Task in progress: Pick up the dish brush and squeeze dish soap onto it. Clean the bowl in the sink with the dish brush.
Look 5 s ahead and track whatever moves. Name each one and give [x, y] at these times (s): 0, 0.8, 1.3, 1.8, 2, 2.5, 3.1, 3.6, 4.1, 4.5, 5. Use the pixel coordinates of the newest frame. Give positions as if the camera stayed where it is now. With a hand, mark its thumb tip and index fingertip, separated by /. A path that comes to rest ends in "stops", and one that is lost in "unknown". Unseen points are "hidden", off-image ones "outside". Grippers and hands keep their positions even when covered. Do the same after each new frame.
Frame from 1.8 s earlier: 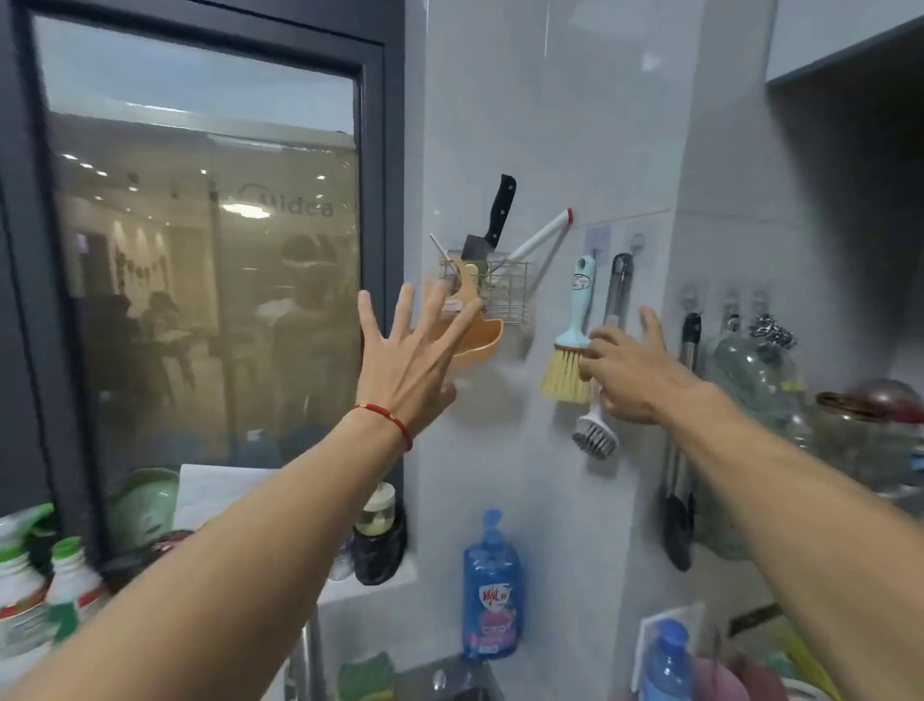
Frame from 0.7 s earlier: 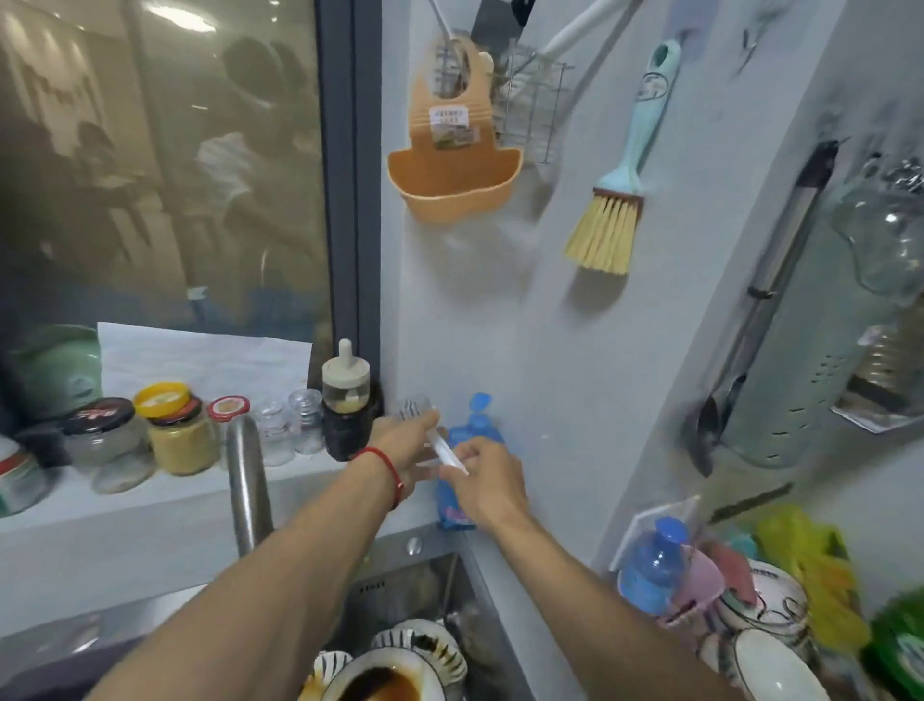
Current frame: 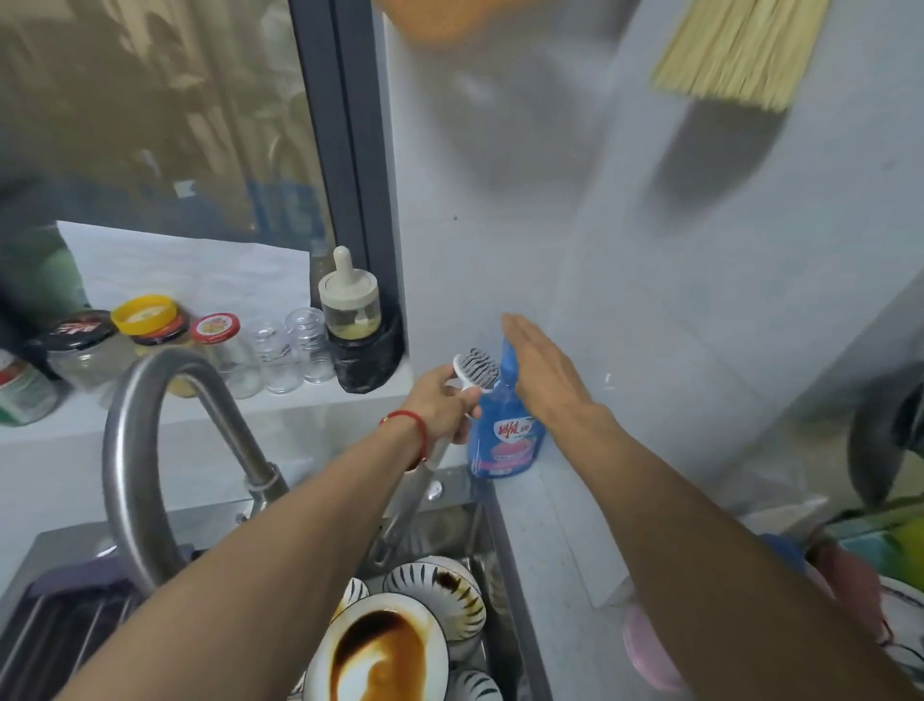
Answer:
white dish brush with grey handle: [437, 451] [464, 473] [463, 468] [457, 469] [460, 466] [421, 542] [412, 666] [375, 648] [354, 640] [308, 669] [376, 691]
white ribbed bowl with dark rim: [378, 652] [378, 652] [378, 652] [378, 652] [378, 652] [378, 652] [373, 684] [355, 693] [335, 690] [333, 682] [308, 669]
left hand: [473, 391]/[475, 381] [494, 407]/[502, 404] [494, 405]/[504, 406] [491, 409]/[499, 411] [491, 409]/[499, 408] [432, 486]/[440, 477] [327, 692]/[301, 688] outside outside/[327, 688] outside/[327, 670] outside/[278, 646]
right hand: [516, 342]/[512, 313] [546, 375]/[506, 308] [540, 378]/[502, 315] [541, 377]/[503, 309] [542, 385]/[503, 315] [500, 465]/[486, 422] outside/[449, 696] outside/[413, 646] outside/[380, 633] outside/[341, 656] outside/[406, 682]

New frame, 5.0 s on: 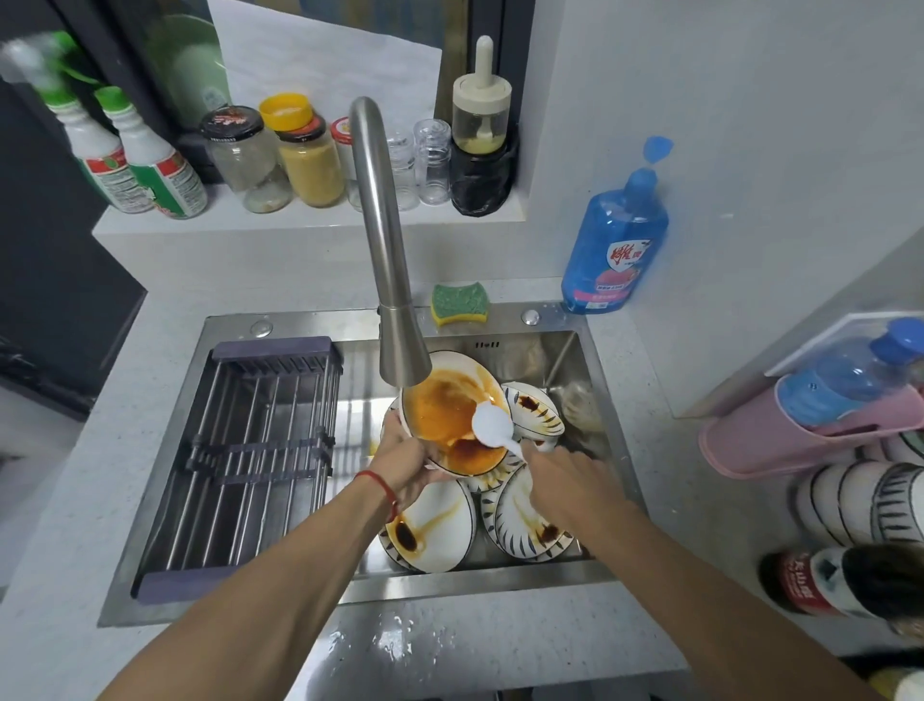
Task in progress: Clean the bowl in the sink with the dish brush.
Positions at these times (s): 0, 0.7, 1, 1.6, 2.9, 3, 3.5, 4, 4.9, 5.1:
white dish brush with grey handle: [504, 437] [469, 409] [483, 464] [490, 415] [447, 412] [458, 419] [465, 437] [516, 446] [492, 432] [487, 451]
white ribbed bowl with dark rim: [453, 413] [489, 429] [457, 412] [460, 419] [473, 424] [471, 423] [473, 411] [462, 418] [473, 418] [464, 417]
left hand: [437, 457]/[419, 404] [465, 477]/[485, 433] [430, 454]/[449, 425] [436, 465]/[442, 408] [441, 463]/[461, 423] [442, 462]/[459, 419] [437, 457]/[471, 443] [432, 457]/[437, 397] [445, 466]/[458, 414] [443, 464]/[450, 411]
right hand: [548, 468]/[525, 436] [513, 452]/[489, 407] [537, 482]/[499, 456] [527, 463]/[504, 416] [479, 470]/[460, 416] [513, 465]/[481, 416] [521, 475]/[486, 430] [559, 475]/[530, 453] [541, 475]/[510, 423] [532, 493]/[508, 449]

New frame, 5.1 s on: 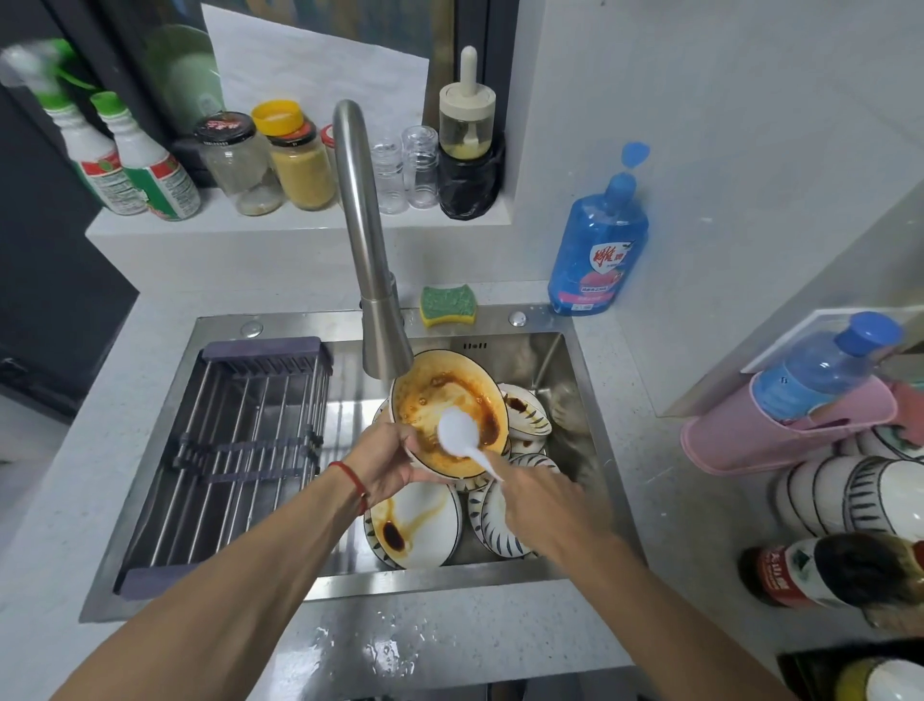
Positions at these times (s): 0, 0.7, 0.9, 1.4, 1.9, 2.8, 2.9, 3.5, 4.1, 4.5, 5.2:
white dish brush with grey handle: [471, 447] [517, 382] [540, 368] [570, 370] [511, 383] [493, 386] [517, 384] [524, 402] [513, 421] [502, 426] [513, 425]
white ribbed bowl with dark rim: [449, 413] [458, 429] [474, 408] [470, 399] [458, 397] [449, 418] [454, 418] [450, 423] [432, 414] [428, 408] [437, 405]
left hand: [427, 459]/[436, 408] [409, 431]/[434, 426] [429, 373]/[446, 400] [475, 404]/[445, 385] [462, 404]/[447, 380] [458, 415]/[436, 395] [462, 422]/[443, 400] [450, 430]/[431, 402] [425, 403]/[414, 399] [430, 400]/[427, 402] [445, 399]/[443, 401]
right hand: [514, 488]/[491, 444] [493, 461]/[510, 422] [507, 428]/[528, 410] [568, 393]/[562, 384] [526, 415]/[519, 377] [517, 407]/[502, 378] [524, 406]/[510, 378] [532, 423]/[518, 402] [526, 443]/[511, 415] [523, 452]/[507, 414] [528, 469]/[518, 416]

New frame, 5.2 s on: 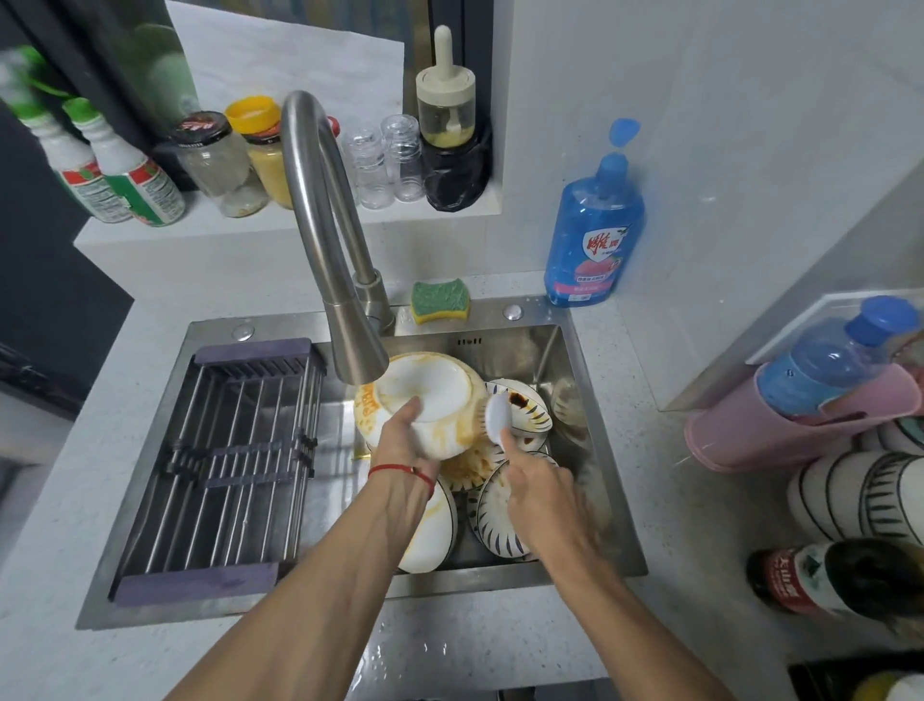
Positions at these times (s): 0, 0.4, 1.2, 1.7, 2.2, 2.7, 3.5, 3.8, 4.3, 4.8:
white dish brush with grey handle: [500, 425] [507, 402] [471, 431] [476, 428] [483, 392] [489, 433] [503, 428] [534, 392] [518, 390] [483, 398]
white ribbed bowl with dark rim: [423, 405] [438, 422] [436, 415] [433, 411] [446, 414] [443, 407] [450, 424] [463, 441] [455, 432] [451, 433]
left hand: [430, 399]/[430, 401] [445, 423]/[417, 404] [435, 425]/[428, 387] [432, 422]/[428, 385] [448, 425]/[440, 397] [445, 416]/[435, 382] [459, 426]/[442, 388] [472, 436]/[462, 402] [453, 451]/[448, 409] [455, 454]/[446, 411]
right hand: [515, 471]/[504, 416] [527, 446]/[515, 398] [504, 481]/[477, 422] [507, 479]/[480, 423] [501, 439]/[488, 386] [518, 478]/[495, 423] [518, 455]/[509, 407] [499, 419]/[511, 401] [531, 408]/[520, 380] [517, 443]/[491, 385]

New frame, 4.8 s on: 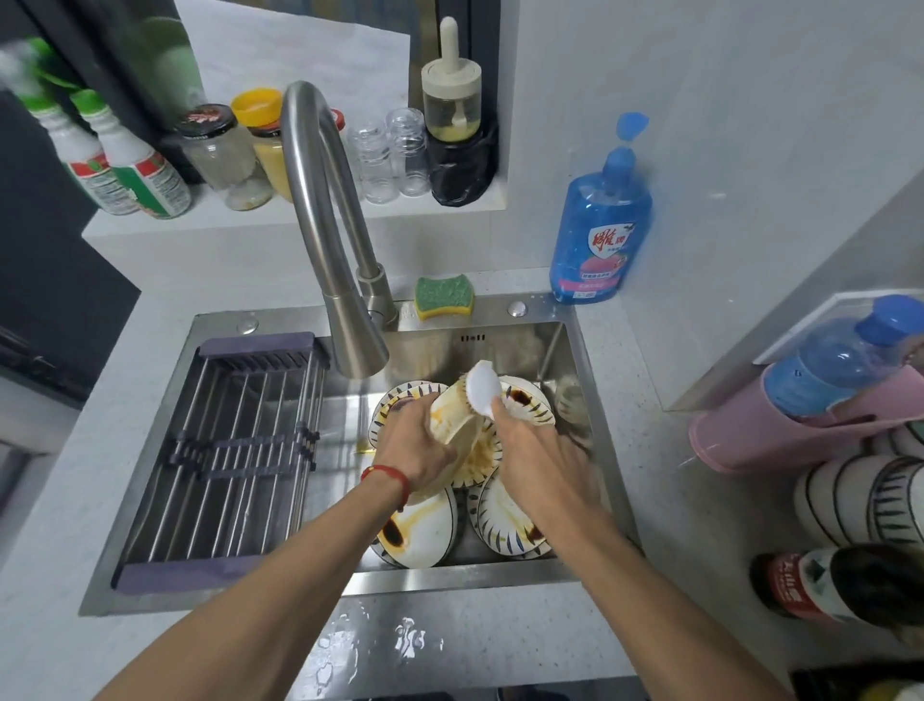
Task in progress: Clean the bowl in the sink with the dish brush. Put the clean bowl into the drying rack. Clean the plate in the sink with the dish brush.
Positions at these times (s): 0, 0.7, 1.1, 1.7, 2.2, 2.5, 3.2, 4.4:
white dish brush with grey handle: [485, 395] [478, 380] [485, 390] [435, 397] [364, 411] [307, 431] [350, 452] [489, 462]
white ribbed bowl with dark rim: [452, 429] [443, 424] [429, 428] [376, 439] [273, 435] [215, 425] [170, 400] [168, 405]
left hand: [456, 451]/[448, 408] [456, 441]/[451, 403] [429, 449]/[434, 413] [370, 463]/[380, 417] [264, 465]/[265, 420] [206, 454]/[225, 411] [189, 393]/[163, 375] [415, 479]/[443, 461]
right hand: [518, 441]/[493, 382] [517, 427]/[487, 369] [506, 419]/[486, 381] [456, 417]/[445, 390] [375, 432]/[365, 406] [325, 451]/[315, 425] [362, 471]/[355, 445] [498, 479]/[488, 457]

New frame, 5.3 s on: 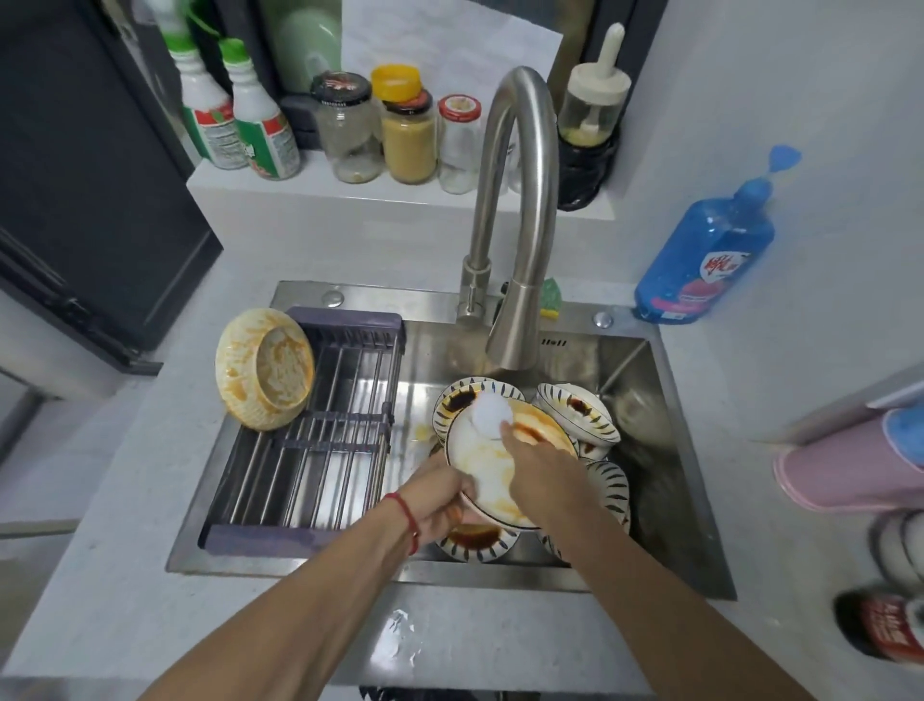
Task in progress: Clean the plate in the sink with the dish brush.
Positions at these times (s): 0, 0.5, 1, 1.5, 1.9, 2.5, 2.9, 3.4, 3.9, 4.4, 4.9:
white dish brush with grey handle: [495, 422] [496, 405] [542, 449] [530, 411] [494, 422] [498, 446] [492, 469] [488, 481] [466, 434] [529, 482] [526, 435]
white plate with thin dark rim: [508, 464] [508, 453] [495, 427] [501, 435] [499, 447] [502, 460] [496, 447] [486, 435] [505, 441] [502, 431] [500, 457]
left hand: [475, 507]/[495, 463] [472, 487]/[492, 438] [460, 464]/[479, 434] [461, 477]/[486, 428] [465, 492]/[494, 439] [470, 507]/[492, 440] [466, 493]/[481, 431] [460, 481]/[465, 420] [467, 486]/[494, 428] [465, 470]/[482, 413] [462, 492]/[487, 431]
right hand: [529, 466]/[506, 415] [539, 446]/[501, 396] [586, 477]/[542, 446] [557, 458]/[531, 408] [529, 462]/[503, 415] [536, 479]/[512, 435] [526, 502]/[502, 457] [525, 537]/[496, 476] [503, 480]/[472, 431] [570, 508]/[526, 467] [560, 471]/[526, 423]

